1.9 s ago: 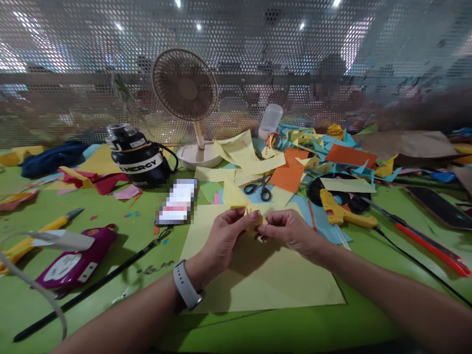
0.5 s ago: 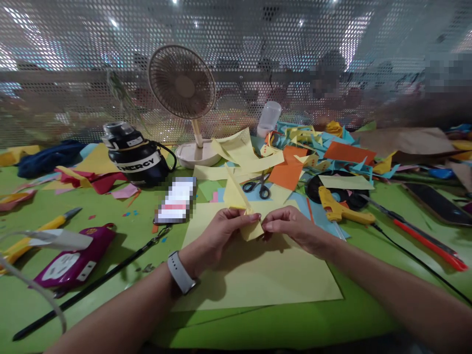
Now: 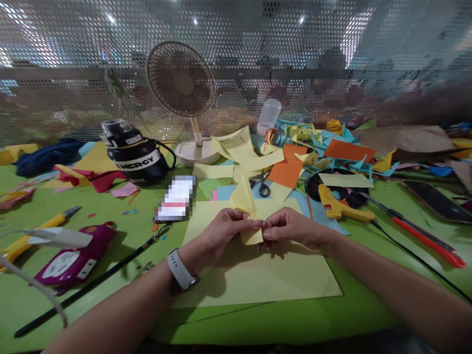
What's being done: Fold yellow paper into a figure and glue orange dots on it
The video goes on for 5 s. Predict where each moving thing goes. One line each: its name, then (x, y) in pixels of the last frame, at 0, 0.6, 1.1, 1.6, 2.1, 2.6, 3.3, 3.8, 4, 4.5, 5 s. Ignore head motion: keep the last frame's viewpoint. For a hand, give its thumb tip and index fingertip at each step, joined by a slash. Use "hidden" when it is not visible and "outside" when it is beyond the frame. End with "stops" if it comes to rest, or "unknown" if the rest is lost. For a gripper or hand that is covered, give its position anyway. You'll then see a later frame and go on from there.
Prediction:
folded yellow paper figure: (246, 208) (250, 211) (250, 211) (246, 206) (245, 205) (245, 203) (252, 208) (263, 199) (263, 198) (255, 192) (254, 189)
left hand: (264, 224)/(256, 230) (267, 229)/(260, 236) (266, 230)/(257, 237) (265, 222)/(257, 232) (263, 222)/(255, 230) (263, 219)/(258, 230) (270, 230)/(271, 233) (258, 212)/(256, 218) (257, 209)/(255, 202) (252, 208)/(249, 195) (244, 195)/(244, 195)
right hand: (263, 237)/(262, 245) (265, 246)/(264, 251) (265, 246)/(263, 253) (260, 241)/(262, 253) (259, 241)/(262, 254) (254, 242)/(257, 251) (262, 216)/(269, 230) (266, 205)/(271, 214) (267, 200)/(274, 212) (277, 190)/(276, 199) (276, 193)/(278, 202)

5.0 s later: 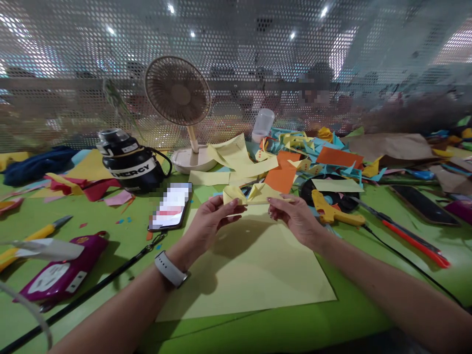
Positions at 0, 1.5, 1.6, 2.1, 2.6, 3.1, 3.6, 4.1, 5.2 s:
folded yellow paper figure: (249, 196) (251, 213) (252, 215) (252, 216) (251, 213) (248, 204) stops
left hand: (239, 202)/(239, 201) (245, 210)/(243, 216) (247, 212)/(244, 217) (248, 213)/(244, 219) (247, 211)/(244, 219) (249, 211)/(246, 218) (250, 212)/(249, 219) (252, 213)/(251, 221) (257, 223)/(251, 224)
right hand: (270, 199)/(272, 208) (268, 229)/(244, 219) (264, 232)/(244, 224) (263, 237)/(245, 229) (257, 238)/(246, 230) (256, 225)/(254, 231) (254, 227)/(259, 232) stops

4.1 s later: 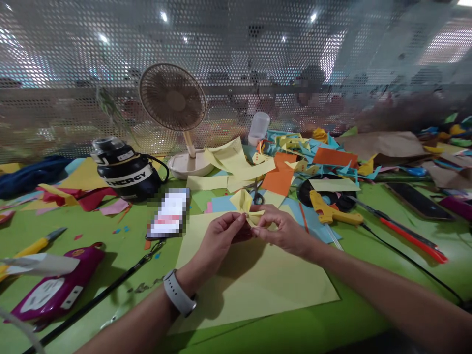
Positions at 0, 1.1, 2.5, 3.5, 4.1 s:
left hand: (251, 217)/(250, 225) (257, 227)/(251, 228) (255, 226)/(250, 230) (252, 217)/(248, 219) (251, 217)/(249, 217)

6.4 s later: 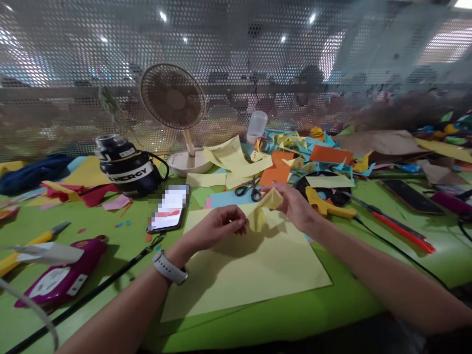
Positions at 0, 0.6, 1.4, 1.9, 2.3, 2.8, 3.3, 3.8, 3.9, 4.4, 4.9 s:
folded yellow paper figure: (263, 207) (248, 204) (244, 209) (246, 209) (243, 198) (244, 200) (244, 225) (237, 237) (234, 239) (226, 240) (205, 232)
left hand: (248, 221)/(245, 226) (233, 197)/(231, 201) (227, 193)/(236, 200) (239, 211)/(244, 210) (235, 207)/(231, 188) (223, 203)/(235, 192) (224, 208)/(246, 205) (223, 210)/(246, 208) (224, 209)/(245, 206) (228, 215)/(239, 190) (230, 212)/(239, 201)
right hand: (274, 184)/(264, 190) (260, 196)/(262, 208) (259, 199)/(258, 208) (257, 209)/(252, 200) (266, 200)/(256, 195) (274, 185)/(265, 185) (262, 194)/(265, 202) (269, 173)/(278, 180) (263, 179)/(272, 186) (234, 221)/(226, 205) (234, 229)/(238, 223)

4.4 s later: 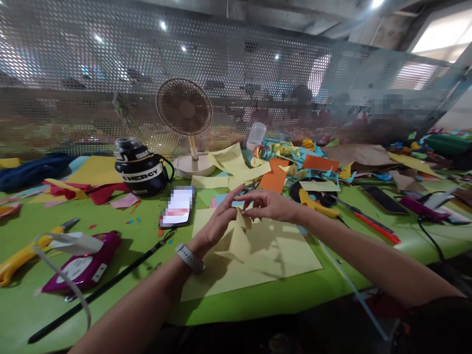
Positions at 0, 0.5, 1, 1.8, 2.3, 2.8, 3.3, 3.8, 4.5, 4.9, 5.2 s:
folded yellow paper figure: (240, 228) (224, 220) (225, 212) (259, 216) stops
black-handled scissors: (252, 187) (252, 187) (252, 187) (252, 187) (249, 193) (268, 201) (287, 201) (292, 190) (323, 185) (322, 179) (317, 170)
left hand: (238, 210)/(246, 190) (240, 207)/(246, 199) (206, 182)/(205, 177) (235, 199)/(239, 195) (261, 226)/(270, 226) (250, 192)/(247, 194) (274, 198)/(271, 194) (273, 187)/(270, 187) (314, 214)/(313, 202) (297, 221)/(293, 223) (294, 218)/(293, 222)
right hand: (244, 214)/(236, 201) (245, 220)/(247, 216) (237, 212)/(238, 210) (254, 199)/(254, 198) (246, 198)/(247, 194) (267, 212)/(274, 216) (278, 200)/(283, 206) (289, 204)/(290, 212) (305, 192)/(302, 191) (308, 184)/(309, 186) (305, 177)/(307, 177)

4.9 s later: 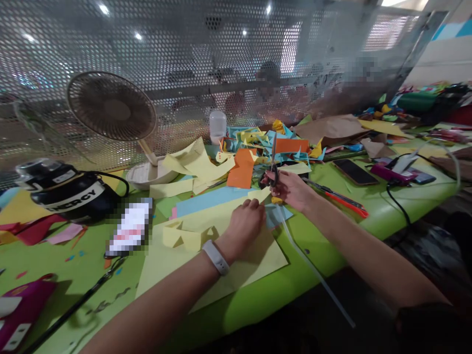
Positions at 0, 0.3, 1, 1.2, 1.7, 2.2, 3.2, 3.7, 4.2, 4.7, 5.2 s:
black-handled scissors: (274, 168) (264, 160) (298, 137) (287, 146) (281, 156) (278, 158) (256, 159) (183, 197) (182, 207) (172, 219) (172, 221)
thin orange paper strip: hidden hidden (264, 204) (264, 204) (264, 204) (249, 213) (207, 241) (202, 211) (194, 214) (207, 228) (207, 236)
small yellow paper scrap: (259, 196) (266, 195) (215, 150) (220, 167) stops
left hand: (263, 215)/(262, 217) (261, 213)/(261, 216) (203, 162)/(208, 163) (235, 187)/(234, 175) (272, 219)/(264, 194) unknown
right hand: (265, 175)/(268, 177) (257, 169)/(262, 168) (288, 147)/(290, 149) (278, 157)/(282, 158) (272, 167)/(277, 166) (270, 170)/(275, 170) (262, 166)/(267, 165) (215, 216)/(221, 196) (218, 216)/(222, 200) (214, 227)/(217, 212) (214, 228)/(217, 212)

